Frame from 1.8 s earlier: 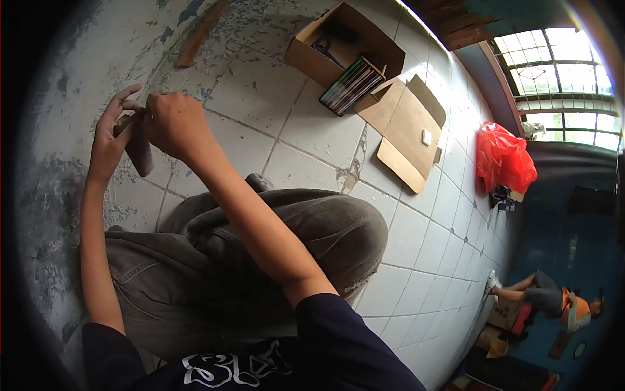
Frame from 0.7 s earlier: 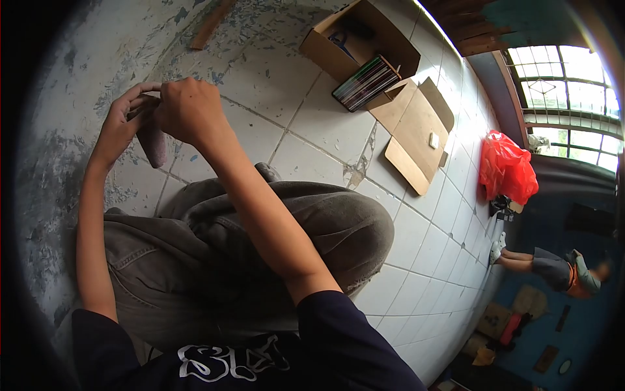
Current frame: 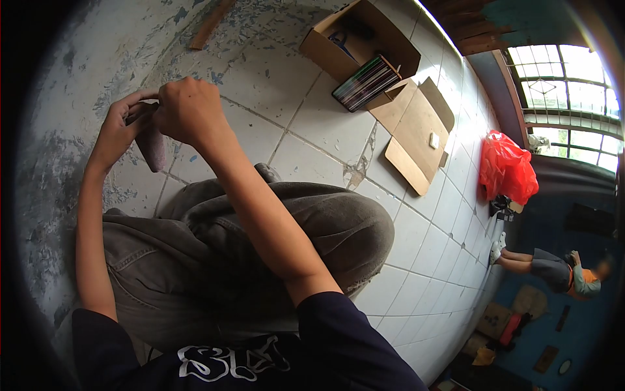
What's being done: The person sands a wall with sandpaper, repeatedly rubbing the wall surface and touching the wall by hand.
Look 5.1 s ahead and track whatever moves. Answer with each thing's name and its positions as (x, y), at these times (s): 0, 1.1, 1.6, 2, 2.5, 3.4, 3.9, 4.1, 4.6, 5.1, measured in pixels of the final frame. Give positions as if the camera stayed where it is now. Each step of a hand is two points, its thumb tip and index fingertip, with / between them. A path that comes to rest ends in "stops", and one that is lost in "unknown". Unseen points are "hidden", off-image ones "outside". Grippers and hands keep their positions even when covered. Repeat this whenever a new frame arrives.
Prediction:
folded sheet of sandpaper: (148, 139) (149, 136) (149, 132) (149, 129) (149, 124) (148, 125) (146, 119) (144, 115) stops
left hand: (153, 110)/(161, 93) (158, 118)/(161, 92) (157, 113)/(159, 89) (153, 111)/(158, 87) (156, 111)/(157, 89) (152, 117)/(159, 85) (152, 119)/(158, 85) (151, 113)/(155, 81) (152, 107)/(156, 92) (148, 102)/(151, 96)
right hand: (167, 109)/(173, 103) (169, 106)/(173, 102) (169, 103)/(166, 97) (167, 104)/(164, 96) (164, 106)/(164, 97) (163, 105)/(160, 96) (163, 109)/(160, 100) (162, 107)/(164, 101) (159, 98)/(161, 93) (161, 96)/(168, 87)

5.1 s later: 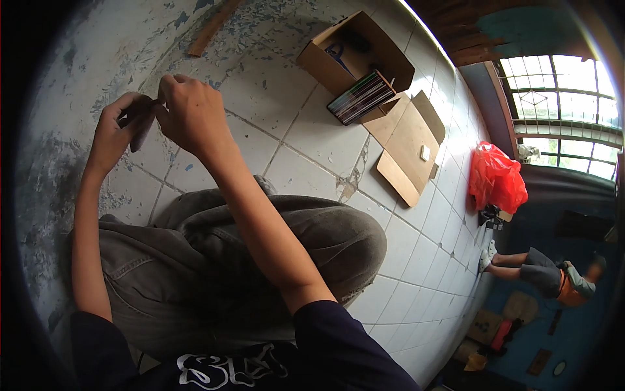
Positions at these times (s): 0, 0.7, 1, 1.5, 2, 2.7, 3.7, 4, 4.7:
folded sheet of sandpaper: (141, 123) (142, 120) (124, 123) (126, 110) (123, 101) (129, 103) hidden hidden hidden
left hand: (149, 110)/(151, 104) (148, 112)/(155, 96) (122, 98)/(138, 81) (133, 110)/(138, 84) (131, 102)/(136, 87) (132, 108)/(134, 95) unknown
right hand: (162, 105)/(169, 96) (162, 103)/(170, 92) (148, 94)/(154, 82) (152, 88)/(158, 79) (151, 85)/(156, 77) (164, 92)/(170, 83) (254, 197)/(257, 188) (255, 198)/(257, 186) (255, 203)/(258, 185)

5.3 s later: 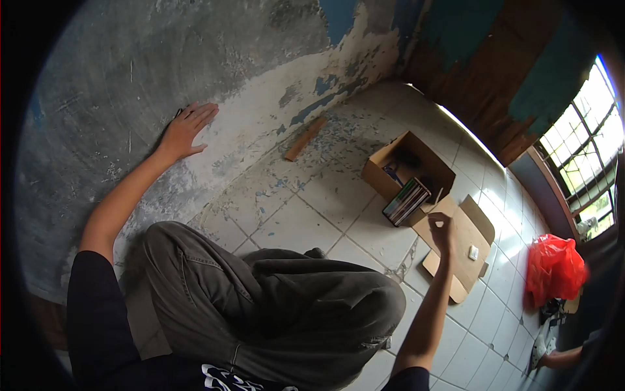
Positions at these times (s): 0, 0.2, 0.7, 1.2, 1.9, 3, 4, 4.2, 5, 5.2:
folded sheet of sandpaper: (187, 117) (188, 116) (188, 117) (187, 117) (188, 117) (189, 120) (208, 102) (194, 113) (188, 135) (179, 136)
open cardboard box with tools: (423, 198) (423, 198) (422, 197) (412, 204) (400, 213) (407, 219) stops
left hand: (204, 147)/(216, 106) (203, 146)/(216, 106) (204, 145)/(217, 107) (204, 145)/(218, 108) (202, 144)/(216, 108) (194, 134)/(209, 119) (220, 129)/(230, 94) (206, 138)/(215, 104) (169, 143)/(179, 131) (162, 144)/(172, 123)
right hand: (427, 217)/(429, 212) (421, 210)/(429, 201) (414, 203)/(413, 205) (405, 214)/(403, 217) (392, 227)/(392, 231) (405, 219)/(407, 216) unknown

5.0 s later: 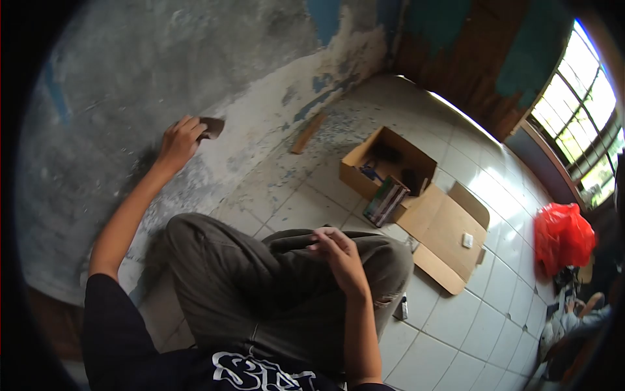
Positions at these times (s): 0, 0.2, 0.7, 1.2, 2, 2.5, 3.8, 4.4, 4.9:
folded sheet of sandpaper: (208, 128) (199, 131) (160, 146) (200, 119) (199, 113) (176, 138) (210, 116) (169, 138) (170, 136)
left hand: (191, 136)/(200, 126) (184, 138)/(192, 119) (181, 151)/(182, 135) (211, 144)/(214, 110) (217, 136)/(216, 100) (195, 163)/(192, 124) (219, 136)/(221, 106) (185, 154)/(186, 126) (185, 155)/(184, 121)
right hand: (321, 233)/(315, 230) (321, 234)/(314, 232) (318, 235)/(311, 234) (318, 240)/(311, 237) (320, 243)/(313, 239) (312, 243)/(307, 240) (312, 242)/(306, 240) (311, 244)/(308, 240) (375, 157)/(378, 140)

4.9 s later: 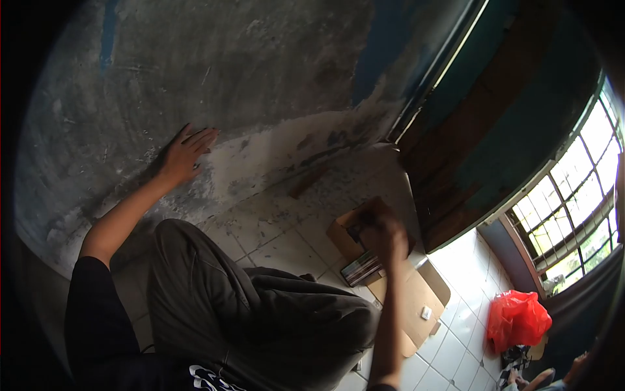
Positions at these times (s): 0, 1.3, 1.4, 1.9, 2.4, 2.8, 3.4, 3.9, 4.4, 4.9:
folded sheet of sandpaper: (194, 140) (205, 138) (212, 136) (201, 143) (221, 134) (197, 143) (194, 142) (197, 142) (198, 139) (184, 141)
left hand: (201, 165)/(214, 132) (212, 168)/(225, 132) (218, 165)/(232, 132) (209, 168)/(219, 142) (226, 160)/(231, 139) (204, 168)/(212, 144) (202, 166)/(211, 134) (205, 166)/(215, 140) (206, 163)/(216, 144) (189, 152)/(201, 140)
right hand: (375, 230)/(381, 216) (398, 276)/(395, 269) (412, 296)/(411, 287) (593, 318)/(591, 295) unknown

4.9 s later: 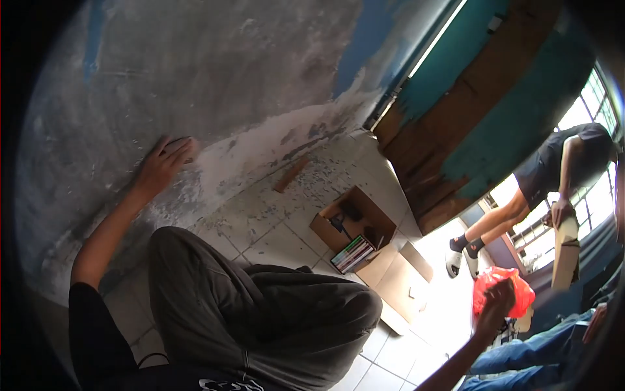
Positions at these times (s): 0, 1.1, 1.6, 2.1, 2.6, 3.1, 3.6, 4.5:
folded sheet of sandpaper: (175, 148) (173, 158) (184, 154) (194, 149) (212, 145) (203, 152) (190, 149) (218, 154)
left hand: (181, 158)/(193, 145) (183, 173)/(195, 151) unknown
right hand: (497, 286)/(500, 278) (476, 328)/(466, 334) unknown

